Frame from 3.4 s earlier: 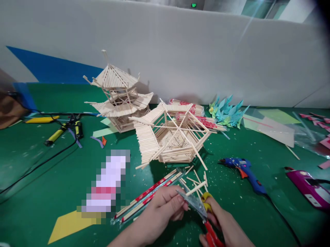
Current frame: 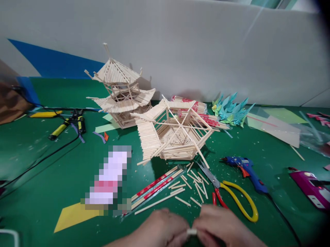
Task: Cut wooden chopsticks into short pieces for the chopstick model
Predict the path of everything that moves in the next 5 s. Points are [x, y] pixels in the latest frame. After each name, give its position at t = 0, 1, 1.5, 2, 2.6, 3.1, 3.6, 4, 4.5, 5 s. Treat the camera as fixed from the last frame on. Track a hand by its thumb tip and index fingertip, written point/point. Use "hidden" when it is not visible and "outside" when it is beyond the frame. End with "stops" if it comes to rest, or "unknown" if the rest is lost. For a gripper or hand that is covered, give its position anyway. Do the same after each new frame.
short wooden chopstick piece: [191, 232] hidden hidden [173, 199] [180, 184] [185, 189] stops
left hand: [197, 237]/outside outside unknown
right hand: [197, 236]/outside [186, 239]/outside [171, 206]/[166, 214] unknown

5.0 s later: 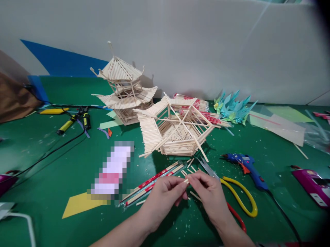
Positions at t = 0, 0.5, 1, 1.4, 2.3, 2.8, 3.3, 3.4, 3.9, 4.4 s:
short wooden chopstick piece: [186, 181] [183, 174] [183, 185] [184, 187] [185, 189] [185, 189] [185, 181] [185, 181] [185, 181] [182, 179]
short wooden chopstick piece: [187, 182] [184, 172] [182, 181] [183, 182] [185, 185] [186, 185] hidden hidden hidden [184, 178]
left hand: [190, 183]/[192, 192] [189, 176]/[193, 173] [189, 183]/[185, 202] [185, 192]/[182, 204] [190, 182]/[192, 200] [190, 182]/[192, 196] [191, 181]/[194, 193] [190, 181]/[194, 194] [192, 183]/[195, 194] [186, 180]/[189, 187]
right hand: [189, 177]/[188, 184] [192, 170]/[188, 171] [189, 180]/[186, 173] [184, 184]/[184, 191] [186, 174]/[188, 184] [186, 175]/[188, 185] [186, 175]/[187, 186] [186, 177]/[185, 186] [186, 178]/[184, 185] [217, 189]/[215, 181]

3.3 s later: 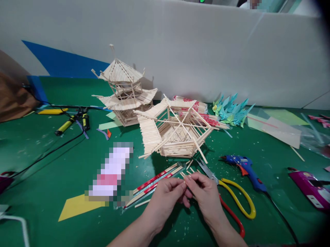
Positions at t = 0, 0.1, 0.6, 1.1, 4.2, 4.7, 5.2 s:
scissors with red and yellow handles: [217, 182] [217, 182] [217, 182] [216, 183] [201, 212] [209, 209] [217, 206]
left hand: [190, 182]/[194, 194] [189, 182]/[193, 195] [191, 184]/[194, 196] [185, 181]/[188, 189] [179, 192]/[184, 185] [177, 194]/[185, 185] [178, 192]/[182, 190]
right hand: [186, 177]/[186, 187] [185, 178]/[185, 188] [185, 180]/[184, 186] [216, 191]/[214, 183] [194, 221]/[193, 227] unknown

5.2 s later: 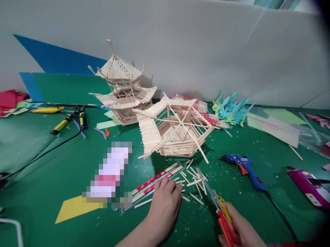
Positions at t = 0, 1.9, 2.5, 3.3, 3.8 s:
scissors with red and yellow handles: [218, 206] [205, 210] stops
left hand: [178, 192]/[183, 190] [192, 190]/[199, 207] [188, 189]/[192, 201] [193, 194]/[199, 203] [192, 193]/[196, 204]
right hand: [225, 201]/[218, 218] [201, 198]/[199, 217] [200, 196]/[199, 212] [202, 195]/[198, 211] [200, 199]/[199, 212]

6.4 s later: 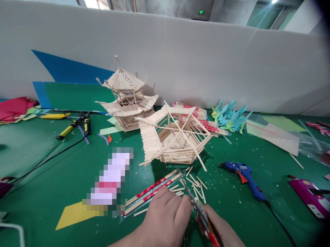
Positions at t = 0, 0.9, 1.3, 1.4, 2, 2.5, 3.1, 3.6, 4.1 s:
scissors with red and yellow handles: [203, 218] [200, 217] [201, 218] [202, 218] [204, 219] [202, 225] [206, 225] [203, 220] [203, 216]
short wooden chopstick piece: hidden hidden [194, 203] [193, 203] [190, 196] [190, 206] [189, 206] [190, 197] [189, 192]
left hand: [191, 210]/[188, 216] [185, 206]/[187, 213] [185, 212]/[191, 221] [186, 214]/[192, 226] [191, 200]/[194, 216] [190, 209]/[193, 232] [189, 208]/[190, 227] [188, 202]/[192, 216] [187, 197]/[193, 210]
right hand: [196, 238]/[193, 220] [193, 235]/[193, 233] unknown

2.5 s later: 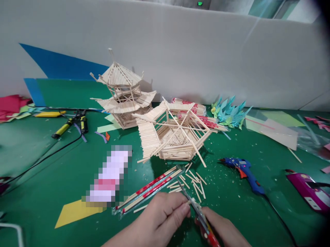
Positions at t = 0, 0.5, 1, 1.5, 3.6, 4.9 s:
scissors with red and yellow handles: [202, 220] [206, 220] [203, 215] [203, 211] [203, 221] [201, 215]
short wooden chopstick piece: [190, 202] [189, 202] [189, 193] [188, 189] [187, 201] [188, 193]
left hand: [189, 206]/[192, 228] [189, 204]/[189, 223] [187, 198]/[191, 211] [186, 193]/[193, 206] [190, 205]/[192, 226] [179, 204]/[187, 210]
right hand: [201, 238]/[195, 227] [200, 235]/[200, 218] [195, 223]/[197, 221] [195, 229]/[195, 213] [206, 232]/[198, 222] [204, 234]/[197, 225]

